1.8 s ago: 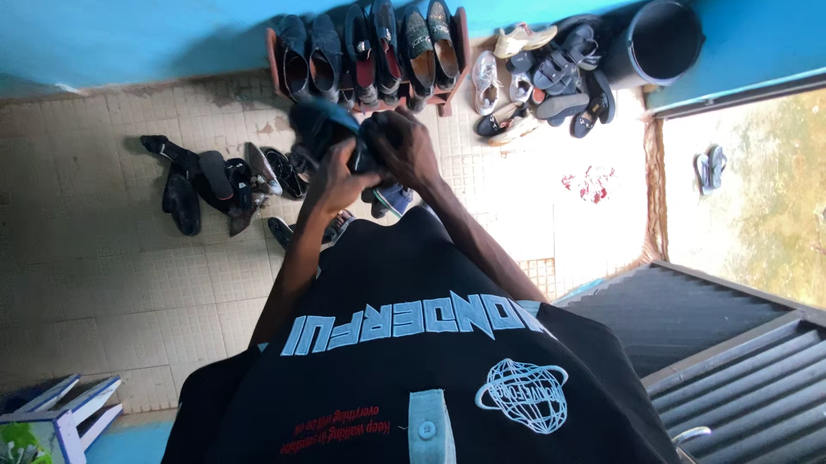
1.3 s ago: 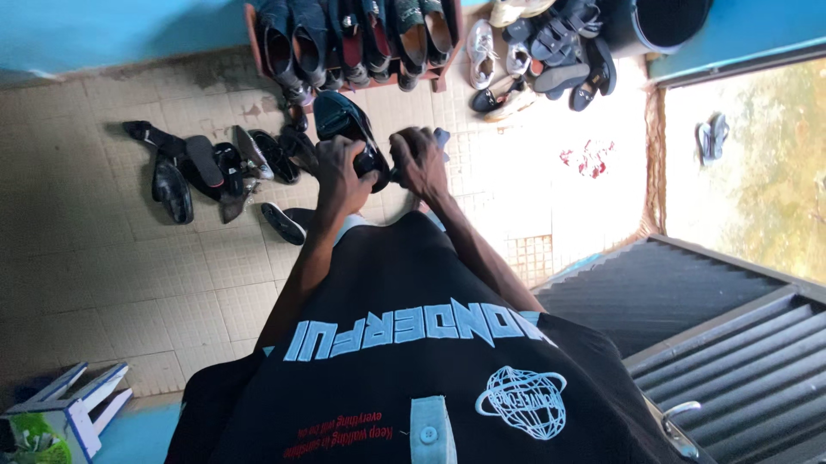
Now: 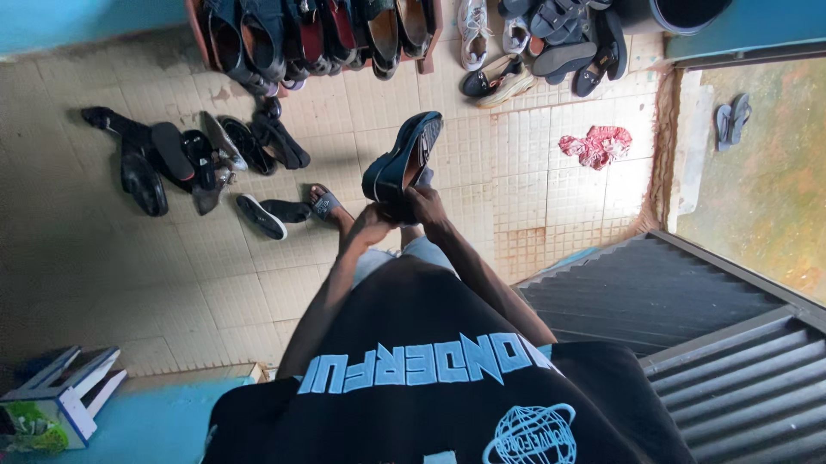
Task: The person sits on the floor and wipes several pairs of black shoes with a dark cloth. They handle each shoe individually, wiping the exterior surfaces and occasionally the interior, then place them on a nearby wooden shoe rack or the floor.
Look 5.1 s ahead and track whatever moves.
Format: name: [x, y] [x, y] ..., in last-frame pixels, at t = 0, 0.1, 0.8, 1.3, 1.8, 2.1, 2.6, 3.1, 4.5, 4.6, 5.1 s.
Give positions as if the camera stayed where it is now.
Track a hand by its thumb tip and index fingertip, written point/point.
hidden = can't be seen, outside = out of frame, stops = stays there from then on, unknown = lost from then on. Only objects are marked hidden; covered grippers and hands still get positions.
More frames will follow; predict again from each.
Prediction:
black loafer with patterned top: [403, 157] [412, 150] [430, 121] [421, 93] [429, 92] [432, 85] hidden hidden hidden hidden hidden
dark wiping cloth: [403, 209] [410, 201] [409, 172] [408, 165] [403, 166] [403, 165] [372, 163] [314, 187] [314, 204] [318, 200] [335, 193]
left hand: [402, 219]/[400, 210] [408, 212]/[407, 206] [396, 194]/[402, 193] [393, 193]/[398, 193] [389, 193]/[394, 193] [387, 192]/[393, 191] [361, 182]/[362, 184] [317, 198]/[319, 195] [303, 201]/[301, 199] [305, 197]/[297, 193] [323, 200]/[310, 194]
right hand: [408, 189]/[403, 199] [416, 185]/[416, 196] [437, 145]/[437, 150] [429, 98]/[430, 98] [438, 87]/[441, 79] [437, 98]/[443, 86] [379, 179]/[379, 161] [325, 203]/[325, 199] [304, 210]/[306, 197] [309, 208]/[312, 196] [330, 200]/[336, 180]

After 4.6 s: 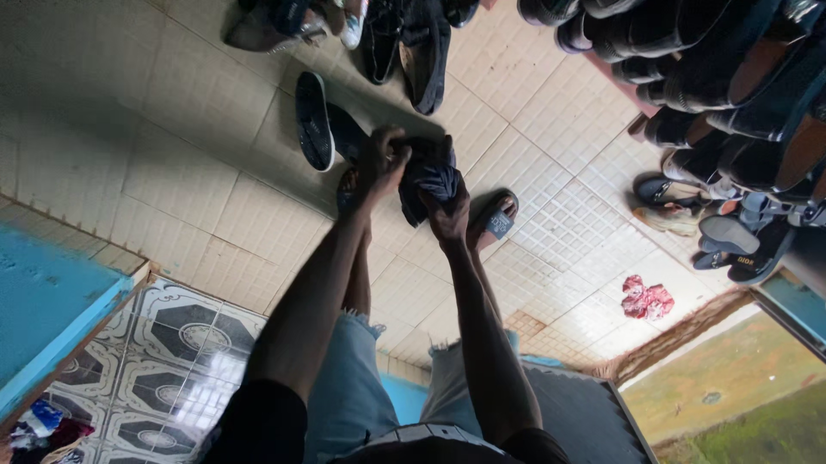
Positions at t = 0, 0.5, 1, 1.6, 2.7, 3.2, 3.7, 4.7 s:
dark wiping cloth: [429, 178] [434, 165] [443, 174] [524, 250] hidden outside hidden hidden
glossy black thick-soled shoe: [379, 39] [379, 39] [391, 61] [497, 259] hidden hidden hidden hidden
left hand: [407, 149]/[398, 132] [395, 140]/[386, 117] [394, 123]/[383, 103] [476, 363]/[481, 313] unknown
right hand: [420, 192]/[434, 176] [422, 169]/[448, 149] [434, 185]/[455, 164] [541, 245]/[522, 222] unknown

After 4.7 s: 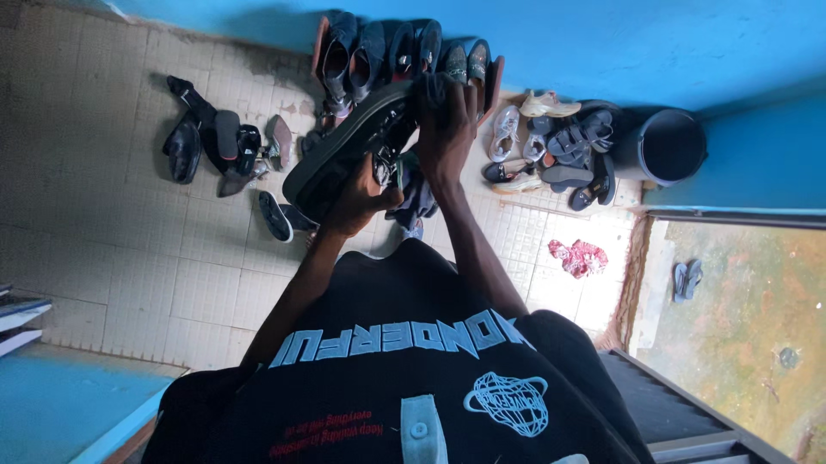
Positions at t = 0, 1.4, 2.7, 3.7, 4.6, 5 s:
dark wiping cloth: [423, 148] [376, 141] [378, 123] [376, 126] [367, 104] [389, 128]
glossy black thick-soled shoe: [351, 148] [321, 129] [324, 118] [319, 105] [354, 74] [328, 106]
left hand: [393, 197]/[388, 138] [360, 133]/[363, 133] [360, 157]/[373, 123] [374, 145]/[360, 120] [290, 125]/[348, 88] [343, 173]/[371, 103]
right hand: [424, 100]/[435, 84] [370, 120]/[374, 83] [364, 108]/[369, 82] [376, 99]/[392, 68] [343, 107]/[357, 74] [396, 58]/[417, 27]

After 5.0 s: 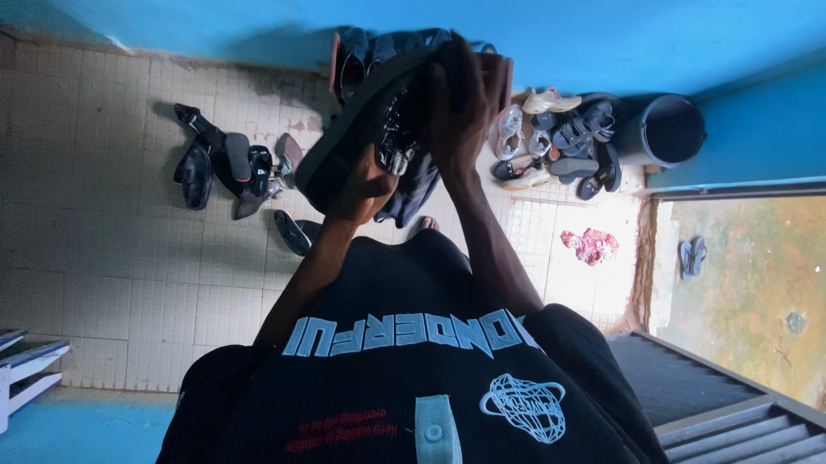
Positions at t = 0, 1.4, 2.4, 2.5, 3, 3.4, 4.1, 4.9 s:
dark wiping cloth: [426, 142] [425, 138] [407, 140] [411, 141] [395, 146] [383, 160] [417, 138] [439, 145]
glossy black thick-soled shoe: [365, 125] [346, 148] [365, 121] [369, 125] [363, 103] [377, 101] [368, 122] [398, 102]
left hand: [387, 189]/[403, 119] [410, 219]/[398, 136] [325, 136]/[382, 105] [323, 137]/[390, 106] [290, 113]/[351, 61] [294, 107]/[381, 88] [310, 127]/[386, 99] [305, 108]/[387, 91]
right hand: [431, 73]/[451, 42] [426, 91]/[440, 68] [389, 130]/[403, 110] [399, 119]/[415, 101] [379, 144]/[391, 118] [368, 152]/[378, 122] [402, 119]/[419, 98] [465, 58]/[481, 50]

